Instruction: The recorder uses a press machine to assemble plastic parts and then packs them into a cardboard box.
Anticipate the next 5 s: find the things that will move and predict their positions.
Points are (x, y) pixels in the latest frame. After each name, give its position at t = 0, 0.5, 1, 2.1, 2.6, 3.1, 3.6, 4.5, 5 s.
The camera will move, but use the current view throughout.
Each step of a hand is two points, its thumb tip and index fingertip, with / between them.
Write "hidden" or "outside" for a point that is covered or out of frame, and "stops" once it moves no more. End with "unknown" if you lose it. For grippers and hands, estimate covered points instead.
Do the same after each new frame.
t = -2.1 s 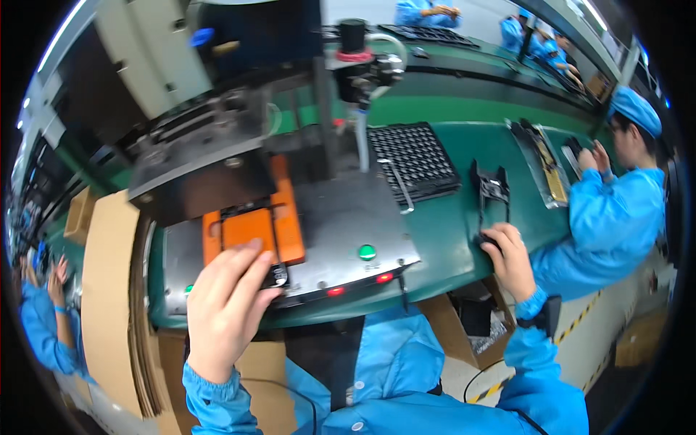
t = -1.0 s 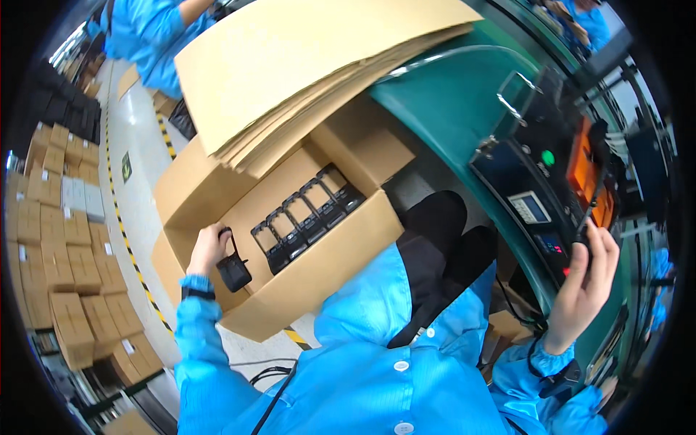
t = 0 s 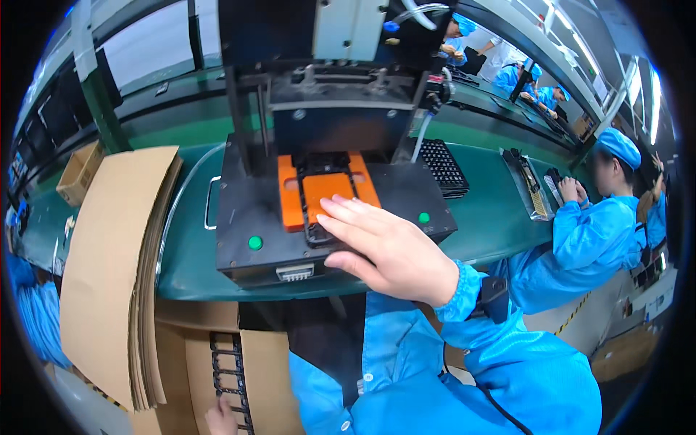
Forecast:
black plastic housing frame: (327, 196) (341, 185) (347, 188) stops
black plastic housing frame: hidden (526, 170) (526, 170) (526, 170) (526, 170) (516, 177) (486, 207) stops
left hand: (226, 400)/(228, 403) (310, 233)/(294, 195) (281, 271)/(256, 232) (278, 262)/(256, 227) (276, 263)/(253, 230) (272, 262)/(253, 230) (268, 264)/(247, 230) (251, 267)/(232, 230) (267, 268)/(247, 233)
right hand: (339, 253)/(337, 204) (330, 239)/(343, 188) (447, 218)/(445, 199) (429, 192)/(430, 191) (495, 166)/(494, 165) (503, 196)/(505, 196) (502, 216)/(501, 211) (487, 201)/(487, 199) (489, 199)/(491, 195)

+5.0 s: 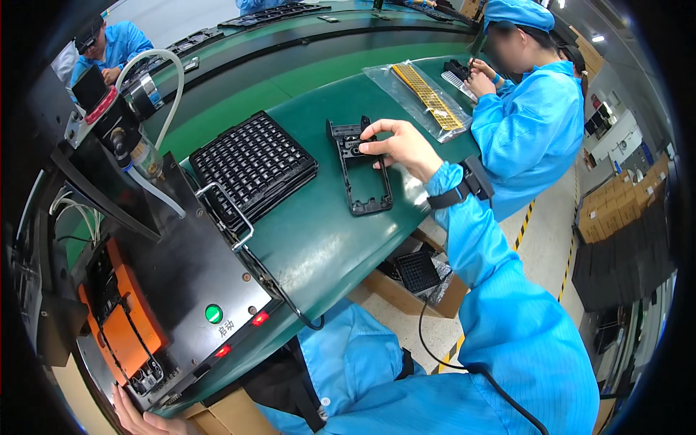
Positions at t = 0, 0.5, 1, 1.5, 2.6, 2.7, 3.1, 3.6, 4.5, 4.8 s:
black plastic housing frame: (123, 335) (123, 335) (123, 335) (133, 374) outside outside outside (246, 423) outside hidden
black plastic housing frame: (360, 165) (359, 163) (358, 165) (349, 167) (214, 345) (186, 361) (159, 379) (140, 383) (109, 358) (118, 341)
left hand: (145, 417)/(121, 389) (140, 412)/(115, 387) (140, 413)/(114, 387) (147, 414)/(125, 395) outside outside outside outside outside (145, 418)/(140, 412)
right hand: (362, 148)/(363, 141) (362, 143)/(360, 143) (359, 146)/(359, 144) (375, 187)/(372, 173) (290, 429)/(277, 412) (272, 430)/(260, 406) (215, 391)/(195, 363) (215, 431)/(201, 384) (156, 391)/(131, 378) (150, 380)/(136, 363)

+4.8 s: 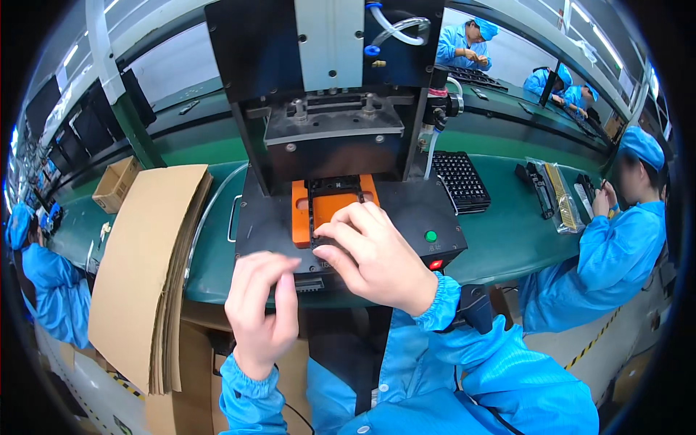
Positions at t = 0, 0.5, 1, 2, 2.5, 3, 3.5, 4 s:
black plastic housing frame: (536, 187) (536, 187) (536, 187) (536, 187) (535, 192) (517, 218) stops
left hand: (284, 275)/(292, 266) (319, 238)/(310, 204) (291, 288)/(271, 246) (269, 276)/(258, 243) (262, 280)/(250, 247) unknown
right hand: (326, 252)/(327, 233) (334, 272)/(339, 223) (408, 286)/(413, 238) (443, 200)/(441, 199) (534, 220)/(535, 220) (529, 208)/(529, 206) (527, 209)/(528, 206) (522, 205)/(520, 204)

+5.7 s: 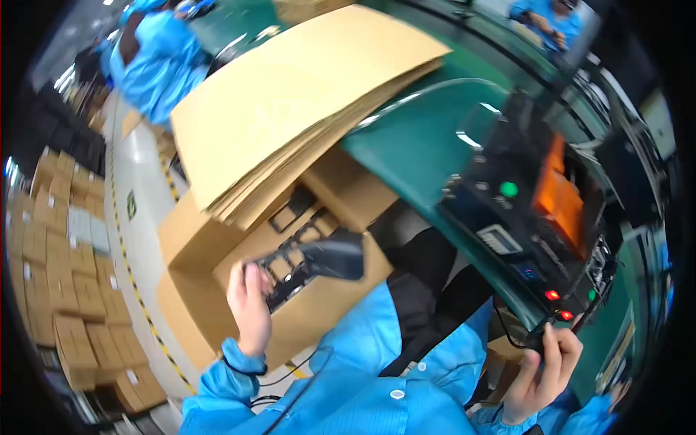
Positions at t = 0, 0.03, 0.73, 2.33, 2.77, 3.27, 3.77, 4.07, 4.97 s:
black plastic housing frame: (310, 264) (285, 264) hidden hidden (248, 256) (248, 256) (248, 256) (248, 256) hidden
black plastic housing frame: (576, 294) (575, 285) (572, 270) (562, 225) stops
cardboard divider sheet: (294, 92) (294, 92) (294, 92) (294, 92) (294, 92) (245, 118) (166, 282) (183, 332) (224, 282)
left hand: (251, 264)/(261, 269) (239, 265)/(249, 271) (250, 259)/(234, 254) (503, 240)/(514, 183) (155, 202)/(152, 188) (164, 172)/(164, 156) (107, 374)/(98, 359) (168, 429)/(156, 419) (159, 361)/(150, 349)
right hand: (530, 351)/(549, 328) (530, 346)/(547, 323) (548, 326)/(562, 300) (534, 280)/(572, 243) (510, 359)/(518, 340) (440, 338)/(444, 317) (386, 344)/(379, 329) (371, 353)/(362, 344) (382, 350)/(378, 339)

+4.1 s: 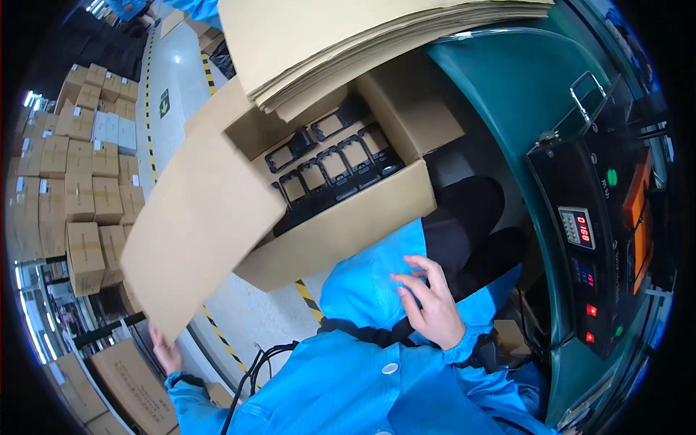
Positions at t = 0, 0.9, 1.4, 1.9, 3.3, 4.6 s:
black plastic housing frame: (636, 234) (636, 234) (636, 234) (636, 234) hidden (627, 202)
cardboard divider sheet: (201, 223) (259, 174) (277, 175) (303, 161) (327, 159) hidden
left hand: (161, 328)/(152, 316) (168, 254)/(161, 240) (193, 243)/(184, 230) (239, 228)/(215, 213) (349, 198)/(367, 173) (578, 208)/(606, 218)
right hand: (402, 291)/(397, 277) (412, 290)/(412, 277) (415, 288)/(416, 276) unknown

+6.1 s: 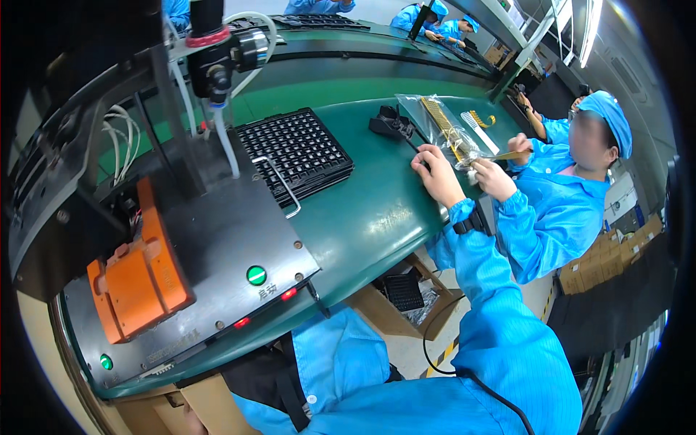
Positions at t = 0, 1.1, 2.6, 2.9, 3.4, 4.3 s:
black plastic housing frame: (400, 133) (395, 187) (414, 203) (333, 302) (131, 320) (140, 314)
left hand: (191, 403)/(183, 395) (188, 409)/(180, 404) (185, 410)/(182, 401) (192, 425)/(191, 415) outside/(140, 427) (144, 351)/(117, 318)
right hand: (415, 168)/(417, 165) (410, 171)/(405, 166) (401, 263)/(404, 245) (358, 424)/(353, 404) (171, 400)/(153, 378) (165, 362)/(146, 275)

